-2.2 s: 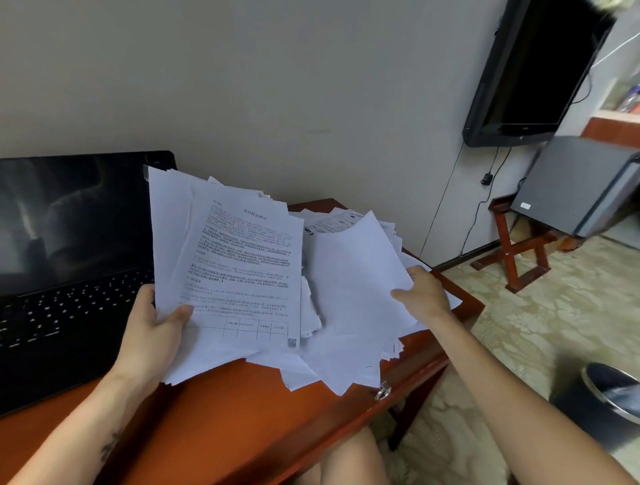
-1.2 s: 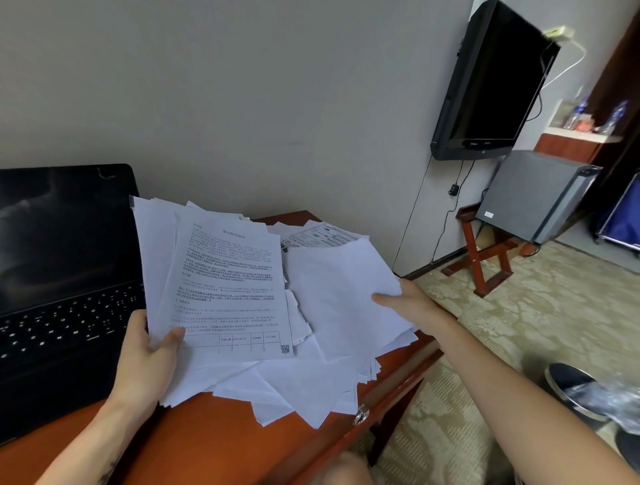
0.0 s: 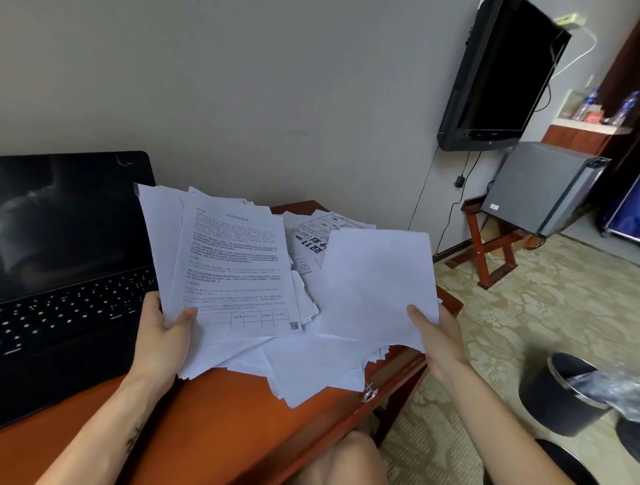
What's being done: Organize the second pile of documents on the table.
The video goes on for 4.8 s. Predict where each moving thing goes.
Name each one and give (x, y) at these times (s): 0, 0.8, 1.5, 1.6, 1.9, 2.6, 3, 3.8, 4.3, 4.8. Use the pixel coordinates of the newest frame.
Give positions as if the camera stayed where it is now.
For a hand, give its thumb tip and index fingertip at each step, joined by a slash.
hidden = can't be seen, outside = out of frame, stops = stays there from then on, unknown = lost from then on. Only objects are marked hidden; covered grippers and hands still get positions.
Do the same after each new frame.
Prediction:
thick stack of white documents: (224, 277) (253, 292) (246, 285) (239, 280) (229, 278) (251, 313) (266, 309) (264, 302) (254, 310) (247, 314)
fanned bunch of blank white sheets: (372, 290) (367, 299) (398, 286) (410, 288) (439, 287) (302, 300) (293, 295) (280, 301) (267, 309) (257, 313)
left hand: (192, 305)/(181, 293) (214, 315)/(211, 304) (205, 312)/(200, 301) (200, 311)/(193, 298) (195, 309)/(185, 295) (226, 313)/(223, 314) (227, 324)/(221, 308) (210, 310)/(198, 303) (198, 308)/(198, 304) (195, 320)/(197, 323)
right hand: (411, 306)/(412, 295) (383, 325)/(385, 311) (421, 310)/(434, 292) (438, 310)/(452, 294) (463, 318)/(476, 302) (350, 296)/(350, 280) (371, 274)/(371, 265) (338, 301)/(350, 284) (335, 310)/(349, 285) (316, 285)/(315, 280)

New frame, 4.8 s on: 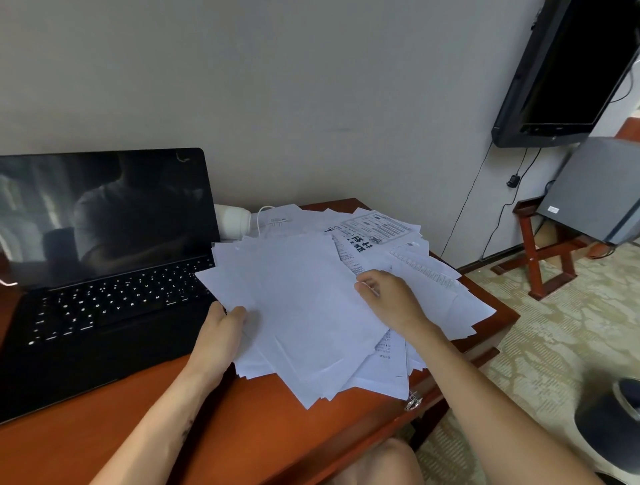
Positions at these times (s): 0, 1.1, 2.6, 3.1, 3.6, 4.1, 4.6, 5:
thick stack of white documents: (290, 310) (265, 279) (274, 279) (294, 322) (306, 321) (314, 322) (302, 316) (290, 287)
few printed text sheets: (383, 365) (383, 365) (443, 256) (338, 299) (350, 315) (335, 331) (311, 318) (290, 289)
left hand: (242, 312)/(244, 316) (224, 293)/(218, 274) (237, 295)/(228, 275) (274, 304)/(269, 296) (263, 329)/(260, 309) (271, 319)/(261, 304) (271, 322)/(264, 304) (243, 304)/(244, 281)
right hand: (359, 285)/(358, 280) (350, 301)/(397, 277) (456, 273)/(451, 269) (387, 293)/(378, 276) (416, 311)/(410, 301) (396, 342)/(404, 361) (367, 325)/(368, 301) (373, 326)/(419, 329)

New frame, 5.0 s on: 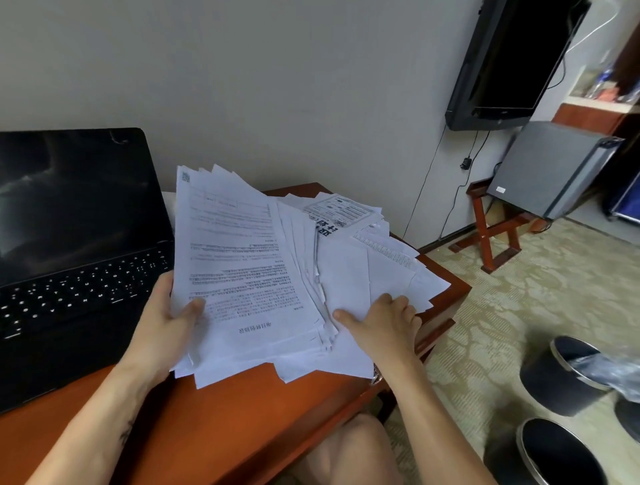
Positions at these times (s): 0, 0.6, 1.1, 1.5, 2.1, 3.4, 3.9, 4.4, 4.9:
thick stack of white documents: (250, 275) (228, 266) (223, 266) (217, 263) (223, 265) (233, 272) (227, 270) (209, 265) (231, 273)
few printed text sheets: (240, 275) (215, 266) (209, 266) (204, 263) (210, 265) (221, 271) (214, 269) (195, 261) (220, 269)
few blank white sheets: (345, 300) (345, 300) (333, 302) (336, 301) (357, 313) (397, 313) (420, 282) (452, 297) (384, 293)
left hand: (200, 296)/(199, 272) (186, 292)/(176, 266) (186, 291)/(176, 266) (183, 290)/(173, 268) (190, 293)/(179, 270) (194, 296)/(185, 273) (193, 295)/(183, 274) (179, 294)/(164, 276) (206, 298)/(195, 278)
right hand: (336, 308)/(382, 307) (333, 311)/(387, 289) (346, 299)/(367, 275) (361, 309)/(362, 282) (402, 310)/(391, 301) (428, 311)/(427, 298) (447, 322)/(445, 311) (479, 348)/(457, 337) (420, 337)/(415, 325)

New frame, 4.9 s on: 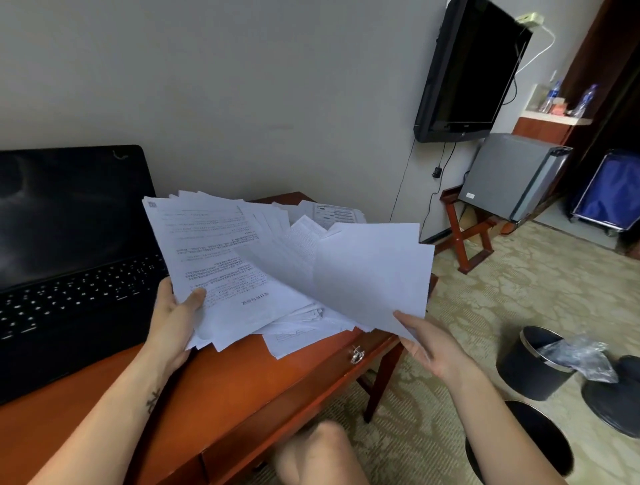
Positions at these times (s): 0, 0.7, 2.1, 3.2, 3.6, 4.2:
thick stack of white documents: (225, 268) (231, 286) (254, 299) (257, 303) (258, 302) (254, 281)
few blank white sheets: (355, 275) (300, 297) (260, 298) hidden hidden hidden
white sheet with heart doodle: hidden hidden (305, 265) (300, 255) (262, 288) (256, 276)
left hand: (203, 289)/(193, 273) (207, 297)/(206, 282) (215, 299)/(211, 285) (205, 287)/(223, 286) (229, 295)/(217, 284) (214, 297)/(204, 265)
right hand: (389, 314)/(386, 306) (346, 293)/(336, 288) (312, 268)/(314, 256) (341, 254)/(338, 256) (313, 282)/(307, 274) (297, 283)/(302, 270)

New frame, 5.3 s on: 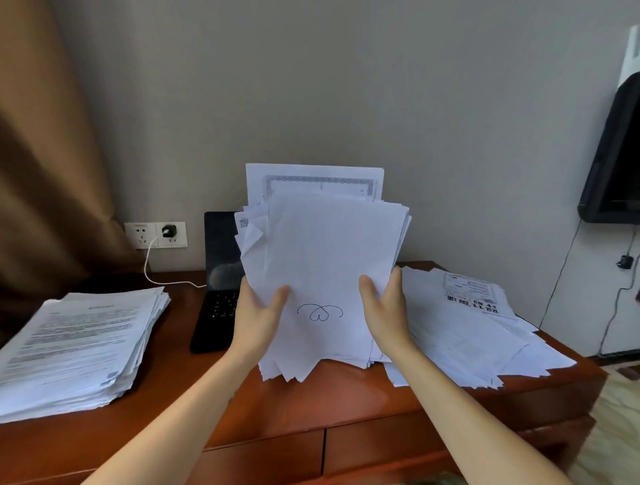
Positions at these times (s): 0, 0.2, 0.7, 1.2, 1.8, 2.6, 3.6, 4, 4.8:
thick stack of white documents: (320, 272) (321, 276) (317, 283) (317, 281) (316, 285) (316, 298) (315, 303) (313, 301) (182, 299)
white sheet with heart doodle: (325, 280) (326, 283) (317, 290) (317, 288) (316, 291) (314, 300) (315, 311) (313, 308) (182, 303)
left hand: (285, 285)/(266, 266) (283, 262)/(257, 245) (284, 258)/(260, 238) (277, 231)/(267, 225) (254, 212)/(263, 231) (287, 206)/(288, 194) (293, 302)/(259, 277) (284, 301)/(266, 286) (149, 299)/(133, 301)
right hand: (365, 278)/(372, 271) (364, 280)/(369, 262) (354, 278)/(364, 255) (360, 264)/(369, 254) (365, 252)/(373, 245) (360, 254)/(373, 242) (358, 267)/(368, 258) (351, 313)/(357, 295) (229, 298)/(233, 285)

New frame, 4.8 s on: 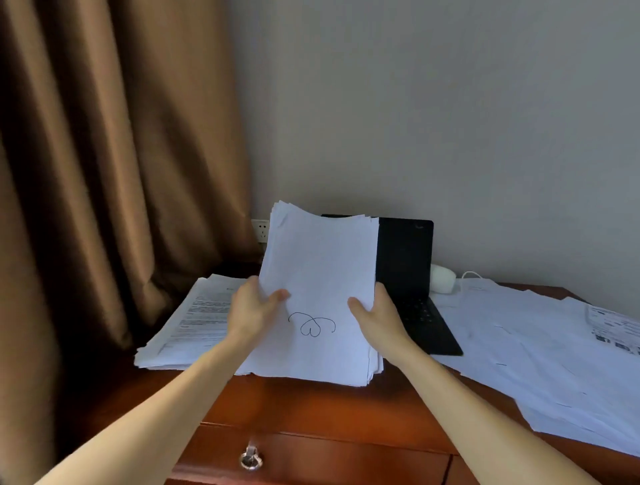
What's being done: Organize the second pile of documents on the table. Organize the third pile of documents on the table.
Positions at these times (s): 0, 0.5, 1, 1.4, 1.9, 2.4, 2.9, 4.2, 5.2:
thick stack of white documents: (318, 295) (222, 304) (222, 316) (220, 316) (220, 316) (220, 316) hidden hidden hidden
white sheet with heart doodle: (318, 298) (222, 304) (222, 315) (221, 314) (221, 314) hidden hidden hidden hidden
white sheets with faint table print: hidden hidden hidden hidden (562, 368) (562, 368) (562, 368) (534, 350) (533, 370)
left hand: (285, 290)/(272, 289) (194, 299)/(180, 299) (193, 314)/(177, 308) (213, 321)/(226, 314) (351, 358)/(361, 350) (506, 383)/(505, 364) (537, 366)/(528, 356) (519, 345)/(520, 336) (491, 341)/(456, 302)
right hand: (353, 299)/(356, 287) (256, 313)/(264, 285) (258, 320)/(268, 303) (264, 333)/(267, 316) (404, 378)/(391, 359) (566, 397)/(586, 373) (599, 406)/(602, 371) (595, 416)/(555, 378) (598, 373)/(603, 356)

